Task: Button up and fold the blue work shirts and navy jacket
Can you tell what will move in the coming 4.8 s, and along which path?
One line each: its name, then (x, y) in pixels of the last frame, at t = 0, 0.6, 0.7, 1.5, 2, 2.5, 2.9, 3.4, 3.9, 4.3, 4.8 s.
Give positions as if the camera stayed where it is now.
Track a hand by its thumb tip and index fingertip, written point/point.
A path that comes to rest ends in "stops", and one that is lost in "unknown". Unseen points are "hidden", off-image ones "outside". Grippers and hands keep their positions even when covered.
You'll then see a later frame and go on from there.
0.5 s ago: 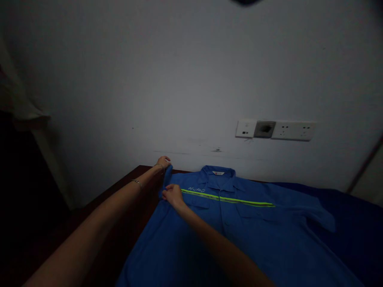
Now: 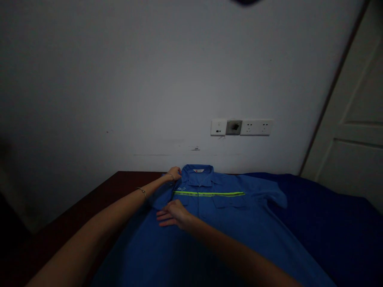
blue work shirt with reflective stripe: (200, 229) (199, 229) (200, 229) (199, 231) (200, 231) (200, 232) (199, 232) (199, 233) (200, 231) (205, 228) (216, 220)
right hand: (164, 209)/(163, 207) (184, 202)/(182, 205) (191, 191)/(189, 194) (193, 189)/(191, 190) (195, 192)/(194, 192) (195, 193)/(196, 196) (196, 193)/(196, 196) (199, 195)/(199, 196) (238, 178)/(239, 180) (282, 192)/(286, 194) (275, 198)/(285, 204)

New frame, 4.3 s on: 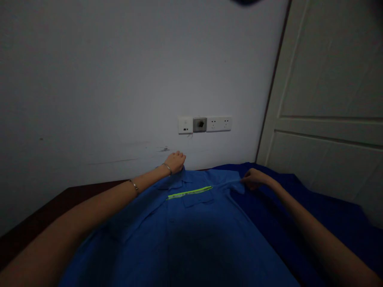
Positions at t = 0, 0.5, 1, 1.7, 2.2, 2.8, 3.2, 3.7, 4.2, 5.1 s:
blue work shirt with reflective stripe: (174, 235) (185, 223) (190, 223) (182, 233) (177, 240) (171, 245) (170, 246) (170, 247) stops
left hand: (182, 164)/(183, 162) (229, 171)/(227, 168) (232, 170)/(231, 168) (205, 159)/(206, 157) (196, 166)/(196, 165) (181, 191)/(180, 194) (183, 199)/(175, 204) (178, 197)/(173, 199) (170, 197)/(166, 197) (169, 198)/(166, 199)
right hand: (241, 181)/(245, 183) (236, 188)/(244, 192) (234, 188)/(240, 189) (229, 175)/(235, 173) (229, 174)/(226, 169) (222, 206)/(214, 204) (218, 214)/(209, 212) (218, 214)/(210, 214) (207, 220)/(197, 218) (212, 227)/(200, 223)

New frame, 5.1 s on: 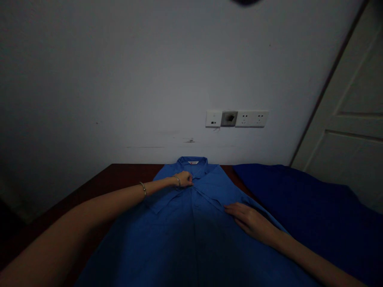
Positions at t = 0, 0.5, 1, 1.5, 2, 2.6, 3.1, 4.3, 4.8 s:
blue work shirt with reflective stripe: (194, 227) (193, 230) (193, 234) (195, 243) (196, 246) (196, 235) (195, 233) (196, 235) (194, 229)
left hand: (192, 185)/(190, 185) (186, 192)/(191, 187) (195, 203)/(199, 192) (195, 203)/(199, 193) (192, 185)/(195, 186) (198, 182)/(194, 183) (197, 187)/(191, 186) (205, 198)/(214, 195) (213, 209)/(218, 199)
right hand: (236, 217)/(224, 212) (235, 213)/(228, 211) (236, 217)/(227, 215) (242, 228)/(227, 214) (231, 218)/(229, 217) (233, 216)/(232, 220) (235, 211)/(234, 213) (241, 217)/(230, 219) (216, 177)/(217, 168)

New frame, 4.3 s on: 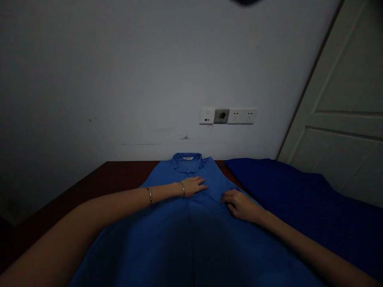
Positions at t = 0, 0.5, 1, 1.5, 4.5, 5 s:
blue work shirt with reflective stripe: (190, 223) (189, 219) (188, 216) (188, 218) (192, 193) (192, 189)
left hand: (199, 190)/(207, 187) (206, 199)/(211, 190) unknown
right hand: (231, 205)/(221, 206) (209, 171)/(210, 163) (208, 171)/(212, 165) (211, 176)/(214, 168) (226, 162)/(225, 160) (224, 159)/(223, 156)

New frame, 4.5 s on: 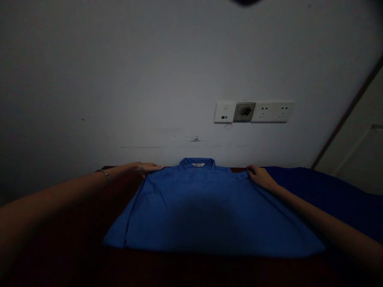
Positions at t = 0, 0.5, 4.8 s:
right hand: (248, 171)/(245, 169) (245, 167)/(243, 162) (240, 174)/(232, 167)

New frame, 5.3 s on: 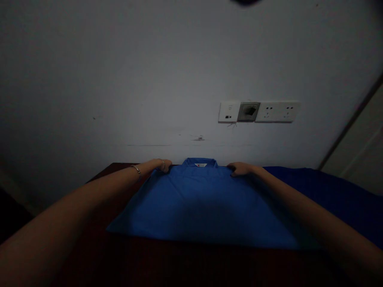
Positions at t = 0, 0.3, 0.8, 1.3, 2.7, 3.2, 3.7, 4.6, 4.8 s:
blue work shirt with reflective stripe: (205, 203) (205, 203) (205, 203) (207, 193) outside outside outside outside outside
right hand: (234, 176)/(225, 168) (232, 177)/(225, 164) (231, 177)/(229, 174) (242, 167)/(242, 164) unknown

